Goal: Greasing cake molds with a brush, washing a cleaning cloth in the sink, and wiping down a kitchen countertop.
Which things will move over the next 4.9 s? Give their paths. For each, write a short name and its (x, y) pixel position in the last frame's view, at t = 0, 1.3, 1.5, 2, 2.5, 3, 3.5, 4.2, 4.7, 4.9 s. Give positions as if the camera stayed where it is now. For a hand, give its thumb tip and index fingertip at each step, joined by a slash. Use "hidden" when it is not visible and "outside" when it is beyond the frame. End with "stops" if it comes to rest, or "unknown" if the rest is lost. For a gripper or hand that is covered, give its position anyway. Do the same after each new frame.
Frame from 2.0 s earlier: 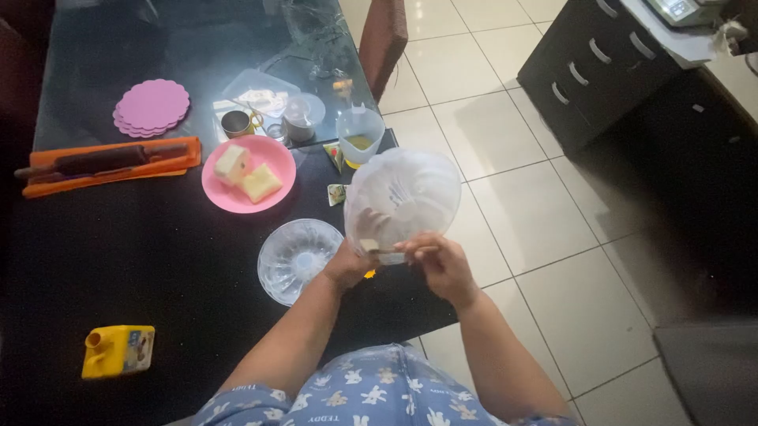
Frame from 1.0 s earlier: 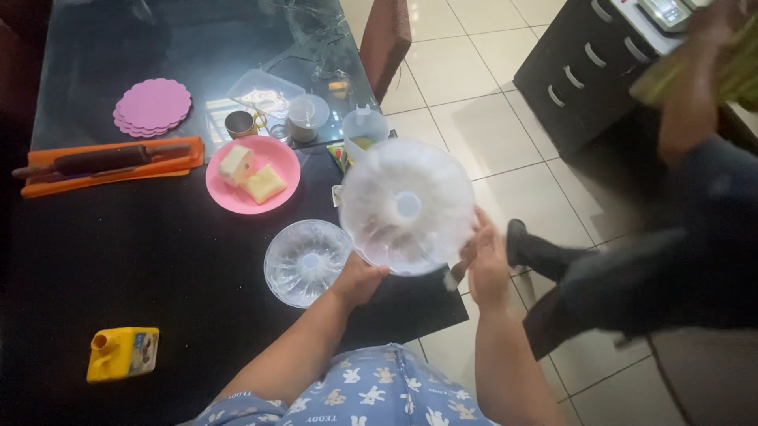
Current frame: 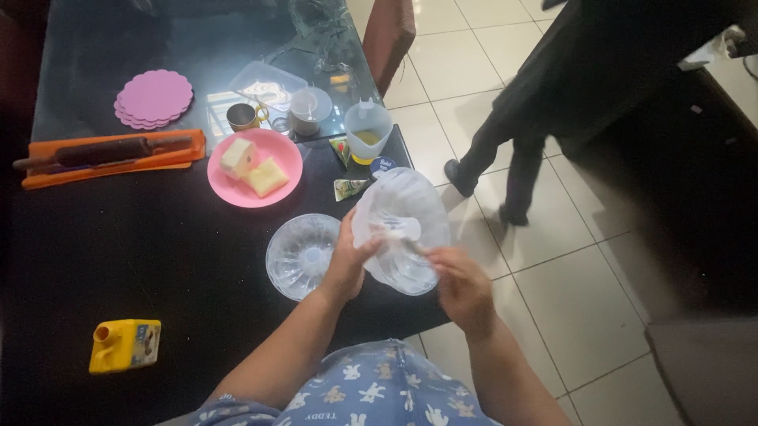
translucent fluted ring cake mold: (403, 231) (417, 245) (420, 250) (420, 251) (411, 242) (410, 243) (401, 236) (399, 224) (404, 227) (404, 228)
wooden-handled pastry brush: (419, 251) (441, 228) (445, 213) (482, 223) (469, 239) (459, 239) (457, 261) (449, 276) (430, 271) (412, 297)
left hand: (378, 240)/(364, 205) (377, 266)/(382, 204) (374, 257)/(385, 207) (370, 247)/(383, 209) (373, 251)/(373, 202) (376, 254)/(371, 201) (372, 264)/(360, 195) (366, 279)/(344, 195) (362, 289)/(342, 200) (359, 285)/(344, 199)
right hand: (439, 273)/(438, 269) (462, 239)/(458, 236) (454, 231)/(451, 228) (491, 245)/(491, 240) (483, 243)/(480, 242) (465, 242)/(467, 240) (484, 249)/(478, 256) (474, 278)/(467, 280) (442, 285)/(439, 278) (438, 310)/(431, 305)

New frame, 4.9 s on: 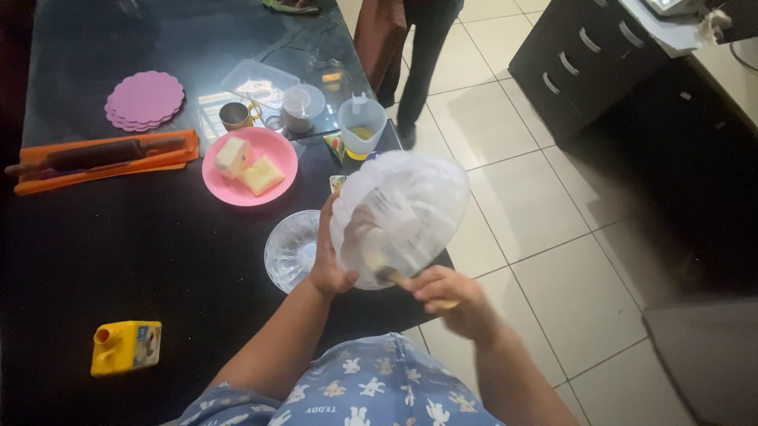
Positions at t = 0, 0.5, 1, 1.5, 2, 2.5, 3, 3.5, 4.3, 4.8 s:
translucent fluted ring cake mold: (399, 218) (398, 219) (377, 210) (351, 213) (349, 210) (350, 207) (355, 209) (346, 212) (363, 216) (349, 207)
wooden-handled pastry brush: (410, 285) (439, 272) (388, 282) (413, 261) (382, 234) (421, 213) (410, 194) (407, 210) (412, 177) (466, 203)
left hand: (358, 276)/(339, 192) (358, 270)/(340, 193) (343, 262)/(318, 189) (328, 264)/(296, 192) (327, 258)/(297, 189) (322, 245)/(301, 184) (329, 240)/(310, 186) (319, 243)/(303, 186) (333, 237)/(321, 192) (301, 233)/(321, 196)
right hand: (436, 297)/(429, 293) (444, 288)/(439, 283) (419, 300)/(413, 296) (428, 270)/(417, 267) (392, 253)/(391, 249) (429, 213)/(426, 219) (414, 198)/(415, 195) (430, 196)/(429, 201) (424, 185)/(422, 184) (486, 181)/(475, 183)

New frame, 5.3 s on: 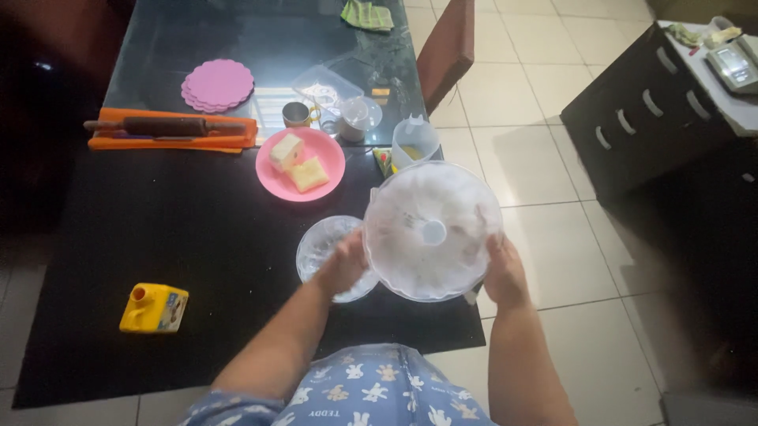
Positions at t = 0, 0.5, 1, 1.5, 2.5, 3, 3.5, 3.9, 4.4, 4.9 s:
translucent fluted ring cake mold: (432, 231) (394, 243) (404, 229) (410, 220) (410, 228) (410, 244) (418, 253) (426, 271) stops
wooden-handled pastry brush: (480, 284) (511, 252) (414, 268) (451, 251) (429, 279) (471, 253) (481, 240) (465, 249) (458, 241) (444, 254)
left hand: (348, 236)/(390, 222) (336, 236)/(369, 206) (355, 237)/(366, 199) (377, 262)/(369, 194) (374, 275)/(361, 203) (372, 270)/(370, 208) (378, 256)/(377, 214) (381, 254)/(398, 227) (376, 246)/(404, 236) (366, 242)/(409, 242)
right hand: (493, 233)/(476, 212) (518, 237)/(503, 227) (431, 266)/(426, 265) (453, 253)/(454, 259) (438, 281)/(437, 283) (471, 264)/(469, 264) (477, 254)/(481, 252) (460, 257)/(462, 254) (462, 253)/(461, 252) (447, 272)/(448, 266)

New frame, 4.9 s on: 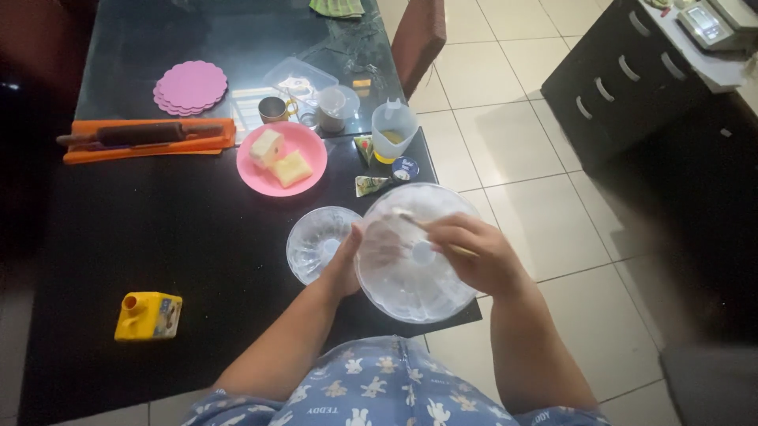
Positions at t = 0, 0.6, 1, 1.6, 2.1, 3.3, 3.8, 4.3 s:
translucent fluted ring cake mold: (418, 252) (408, 236) (408, 233) (411, 207) (407, 206) (410, 206) (407, 199) (416, 202)
wooden-handled pastry brush: (426, 228) (437, 260) (428, 269) (403, 271) (412, 272) (454, 274) (469, 276) (484, 242)
left hand: (351, 226)/(395, 223) (378, 255)/(373, 201) (381, 237)/(373, 199) (392, 251)/(361, 196) (368, 290)/(361, 204) (384, 296)/(385, 221) (378, 289)/(358, 201) (393, 291)/(363, 198)
right hand: (432, 245)/(431, 239) (442, 276)/(446, 272) (435, 293)/(429, 283) (408, 289)/(402, 280) (420, 291)/(417, 289) (465, 298)/(457, 288) (478, 291)/(476, 296) (490, 242)/(492, 249)

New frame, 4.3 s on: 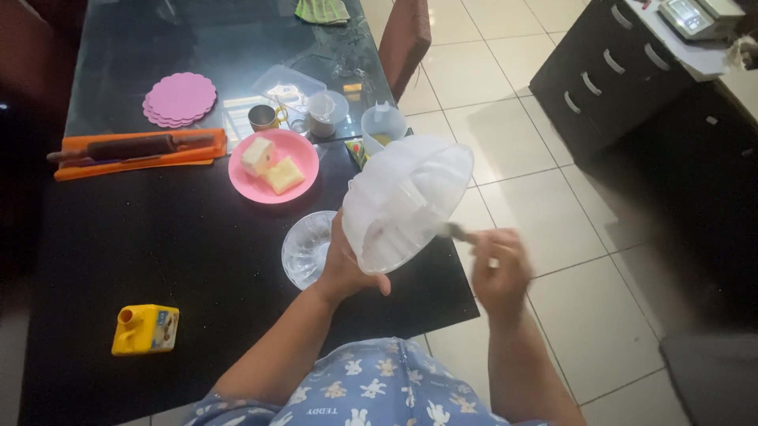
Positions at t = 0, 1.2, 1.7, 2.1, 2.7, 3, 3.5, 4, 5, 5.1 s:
translucent fluted ring cake mold: (406, 202) (406, 212) (411, 223) (409, 234) (409, 243) (404, 228) (388, 205) (322, 194) (226, 256) (226, 256)
wooden-handled pastry brush: (474, 239) (478, 204) (466, 188) (447, 193) (446, 195) (425, 192) (399, 248) (406, 265) (424, 279) (425, 281)
left hand: (386, 292)/(353, 201) (383, 267)/(367, 203) (364, 245)/(374, 211) (356, 236)/(379, 215) (341, 230)/(383, 217) (337, 250)/(373, 211) (369, 292)/(363, 223) (320, 268)/(309, 207) (198, 339)/(146, 381) (179, 334)/(106, 374)
right hand: (480, 239)/(482, 246) (488, 212)/(486, 209) (471, 197)/(476, 193) (460, 203)/(466, 202) (461, 195)/(457, 197) (438, 220)/(439, 212) (407, 264)/(404, 258) (417, 273)/(413, 275) (396, 281)/(400, 254) (394, 282)/(394, 253)

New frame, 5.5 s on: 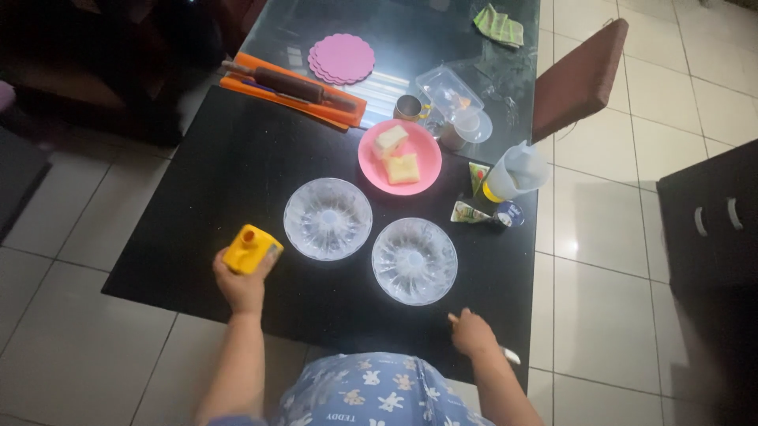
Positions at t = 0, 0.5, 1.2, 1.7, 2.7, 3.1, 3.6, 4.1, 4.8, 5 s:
wooden-handled pastry brush: (483, 337) (468, 297) (493, 334) (514, 363) outside outside outside outside outside outside
yellow plastic oil bottle: (252, 252) (379, 285) (427, 300) (447, 332) outside outside outside outside outside outside
small yellow bottle cap: (453, 292) (447, 282) (469, 304) (478, 354) outside outside outside outside outside outside
left hand: (269, 257)/(231, 246) (391, 306)/(365, 264) (422, 326)/(416, 274) (429, 362)/(451, 303) outside outside outside outside outside outside
right hand: (458, 328)/(463, 320) (438, 296)/(441, 268) (454, 313)/(462, 285) (473, 363)/(460, 341) outside outside outside outside outside outside

